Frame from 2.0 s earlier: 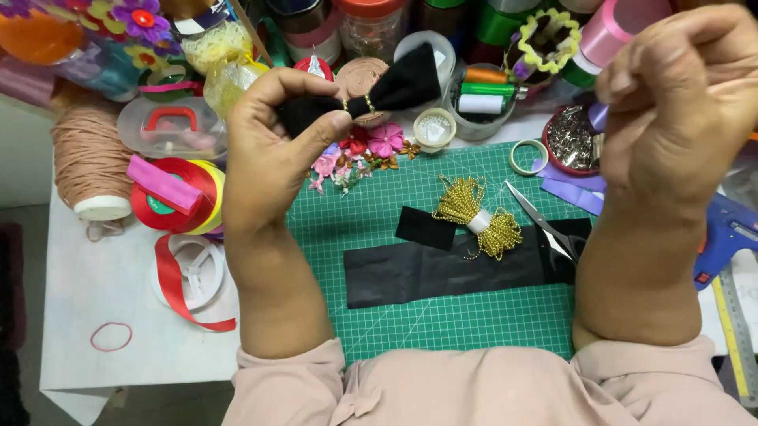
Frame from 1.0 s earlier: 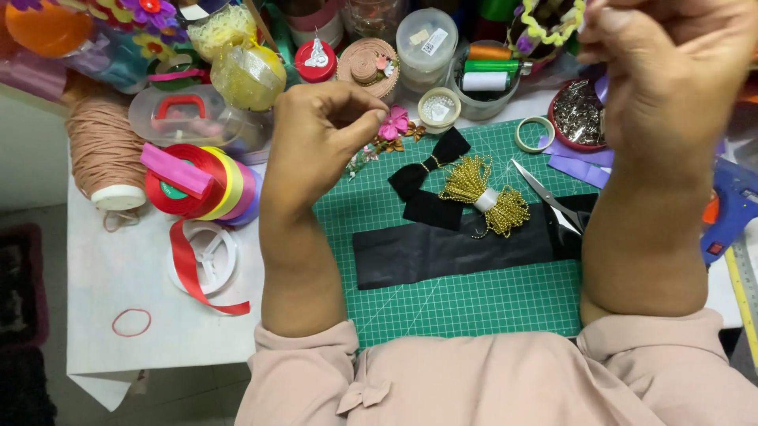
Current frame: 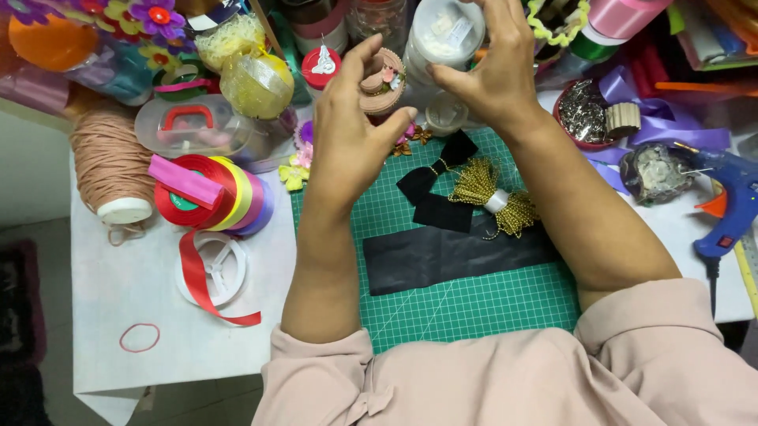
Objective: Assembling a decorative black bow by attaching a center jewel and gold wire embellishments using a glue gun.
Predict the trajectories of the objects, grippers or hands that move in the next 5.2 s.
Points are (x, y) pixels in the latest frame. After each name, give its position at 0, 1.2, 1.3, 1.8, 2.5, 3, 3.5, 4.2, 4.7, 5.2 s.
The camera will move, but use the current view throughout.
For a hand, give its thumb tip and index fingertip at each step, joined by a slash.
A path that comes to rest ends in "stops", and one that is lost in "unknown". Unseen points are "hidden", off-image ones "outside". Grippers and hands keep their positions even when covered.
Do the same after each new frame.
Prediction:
clear plastic jar of jewels: (441, 50) (495, 136) (492, 139) (491, 136) (451, 181) (443, 189) (456, 171) (438, 175) (456, 153) (463, 159)
clear jar lid with white label: (448, 28) (512, 117) (507, 122) (507, 126) (480, 163) (480, 161) (484, 149) (514, 119) (510, 143) hidden
left hand: (414, 112)/(380, 37) (499, 181)/(506, 93) (490, 182)/(508, 99) (485, 184)/(494, 102) (444, 215)/(486, 140) (449, 218)/(489, 162) (455, 210)/(482, 144) (422, 222)/(479, 148) (449, 209)/(489, 117) (442, 207)/(490, 130)
right hand: (438, 61)/(459, 3) (484, 149)/(514, 82) (486, 157)/(502, 83) (506, 175)/(478, 85) (502, 182)/(442, 154) (496, 255)/(442, 132) (469, 210)/(468, 94) (518, 165)/(491, 93) (496, 143)/(518, 106) (492, 163)/(487, 153)

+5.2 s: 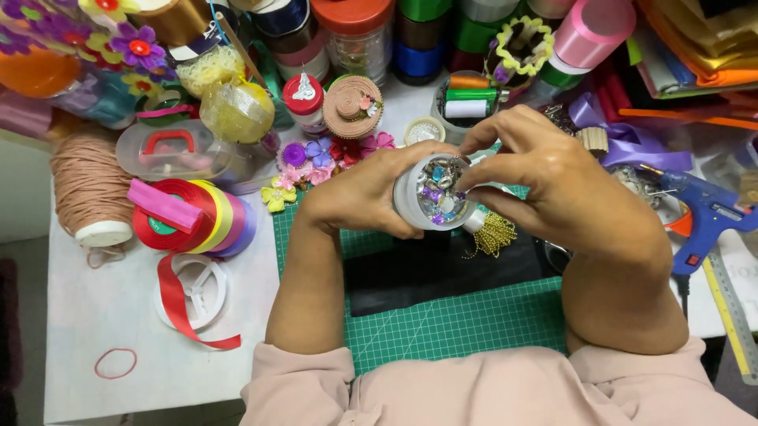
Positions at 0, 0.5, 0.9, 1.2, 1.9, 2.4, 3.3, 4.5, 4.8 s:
clear plastic jar of jewels: (435, 192) (436, 192) (433, 184) (432, 185) (435, 188) (424, 180) (361, 165) (370, 166) (371, 165)
left hand: (419, 235)/(463, 160) (422, 232)/(461, 162) (427, 231)/(457, 151) (420, 229)/(458, 151) (423, 232)/(462, 162) (422, 232)/(455, 151) (376, 228)/(383, 124) (381, 226)/(391, 125) (383, 229)/(389, 125)
right hand: (464, 194)/(459, 185) (449, 208)/(450, 188) (445, 190)/(455, 177) (446, 176)/(443, 162) (441, 189)/(443, 178) (468, 146)/(468, 145) (410, 181)/(411, 186) (411, 191)/(394, 183) (412, 187)/(398, 183)

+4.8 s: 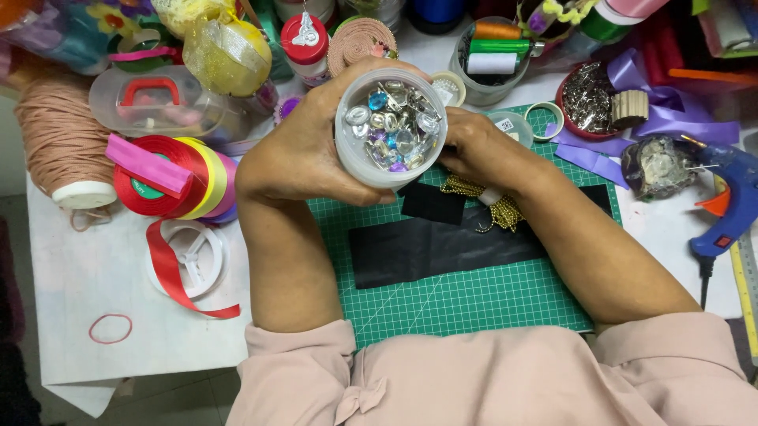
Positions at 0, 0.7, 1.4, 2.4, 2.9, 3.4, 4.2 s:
clear plastic jar of jewels: (391, 127) (414, 118) (493, 92) (434, 147) (442, 88) (431, 57) (421, 32)
clear jar lid with white label: (510, 128) (501, 141) (597, 63) hidden (464, 46) (436, 22) (422, 10)
left hand: (401, 202)/(416, 77) (420, 196)/(430, 64) (491, 151)/(500, 36) (443, 173)/(438, 73) (486, 110)/outside (396, 87)/(392, 62) (393, 164)/(386, 140)
right hand: (427, 153)/(411, 148) (511, 165)/(497, 108) (543, 127)/(573, 16) (432, 131)/(380, 83) (427, 108)/(394, 18) unknown

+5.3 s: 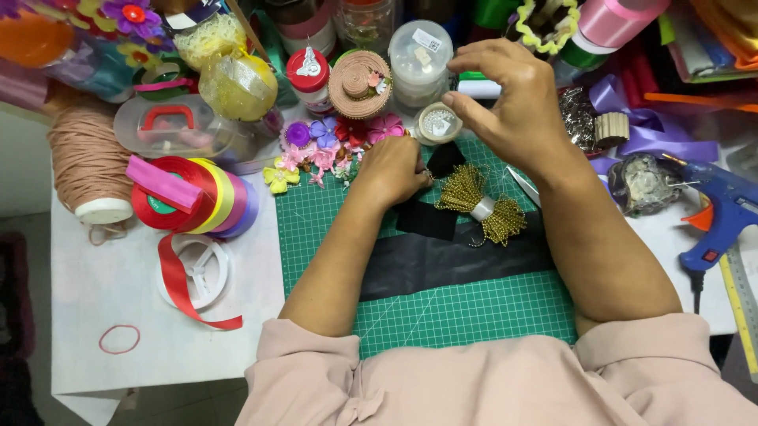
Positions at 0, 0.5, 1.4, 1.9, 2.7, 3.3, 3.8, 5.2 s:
black bow with gold bead trim: (434, 168) (431, 109) (446, 112) (447, 115) (452, 103) (457, 101) (456, 107) (465, 97)
round silver jewel: hidden (444, 128) (447, 124) (447, 130) (452, 121) (451, 123) (454, 125) (459, 122)
left hand: (427, 181)/(413, 176) (435, 138)/(412, 130) (442, 139)/(438, 112) (440, 138)/(440, 111) (447, 124)/(445, 105) (451, 116)/(448, 96) (447, 123)/(445, 103) (457, 118)/(449, 101)
right hand: (445, 94)/(452, 67) (457, 127)/(446, 95) (454, 122)/(451, 121) (451, 126)/(450, 123) (455, 116)/(457, 115) (447, 120)/(457, 114) (454, 124)/(452, 110) (457, 116)/(464, 109)

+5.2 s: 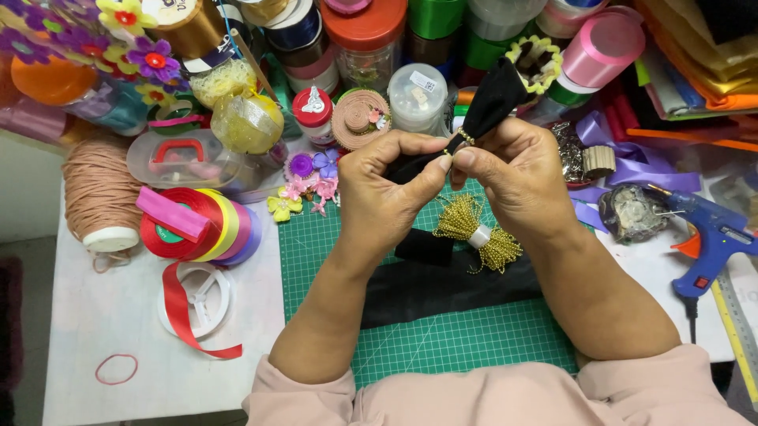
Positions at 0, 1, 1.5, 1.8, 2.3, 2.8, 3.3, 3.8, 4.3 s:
black bow with gold bead trim: (457, 142) (458, 137) (458, 137) (459, 132) (475, 132) (455, 132) (461, 132) (458, 134) (453, 133)
round silver jewel: (454, 157) (455, 149) (455, 148) (456, 145) (454, 142) (452, 138) (457, 144) stops
left hand: (451, 158)/(443, 143) (450, 155)/(444, 142) (454, 158)/(449, 147) (454, 153)/(450, 137) (470, 146)/(463, 127) (448, 142)/(437, 129) (452, 143)/(448, 129) (446, 149)/(444, 133) (460, 150)/(455, 128)
right hand: (452, 155)/(458, 148) (454, 146)/(454, 147) (456, 144)/(453, 145) (459, 140)/(457, 139) (473, 139)/(475, 132) (480, 126)/(462, 139) (460, 138)/(459, 140) (459, 145)/(465, 132) (461, 139)/(468, 131)

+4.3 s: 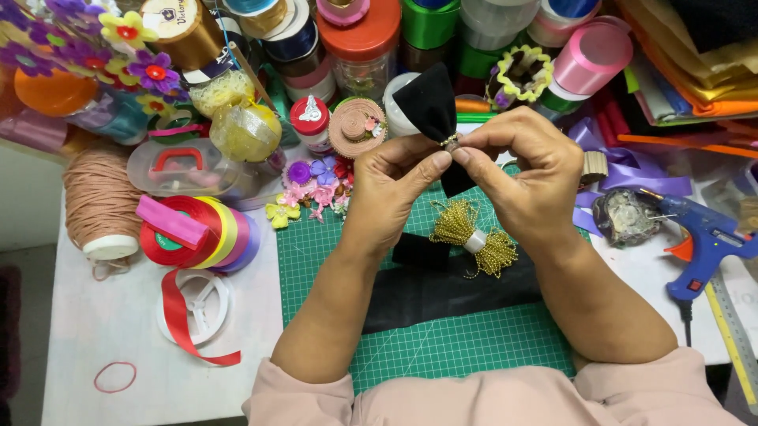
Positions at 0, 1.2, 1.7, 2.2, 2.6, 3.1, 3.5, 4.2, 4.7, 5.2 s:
black bow with gold bead trim: (448, 140) (438, 152) (435, 206) (450, 187) stops
round silver jewel: (454, 149) (473, 137) (488, 203) (510, 305) (514, 311) (466, 229) (446, 193) (473, 217) stops
blue hot glue gun: (708, 234) (708, 234) (708, 234) (708, 234) (708, 234) (711, 238) (713, 250) (570, 270) stops
left hand: (455, 157)/(450, 136) (444, 158)/(443, 144) (427, 201)/(432, 198) (496, 304)/(511, 284) (508, 316)/(515, 300) (460, 237)/(470, 221) (442, 200)/(450, 187) (470, 219)/(477, 209) (473, 222)/(481, 210) (476, 222)/(483, 210)
right hand: (455, 146)/(462, 139) (477, 136)/(475, 134) (489, 202)/(500, 198) (519, 306)/(519, 315) (570, 335)/(559, 323) (678, 265)/(723, 261) (691, 266)/(722, 252) (548, 284)/(558, 263) (545, 284)/(559, 260) (547, 284)/(559, 267)

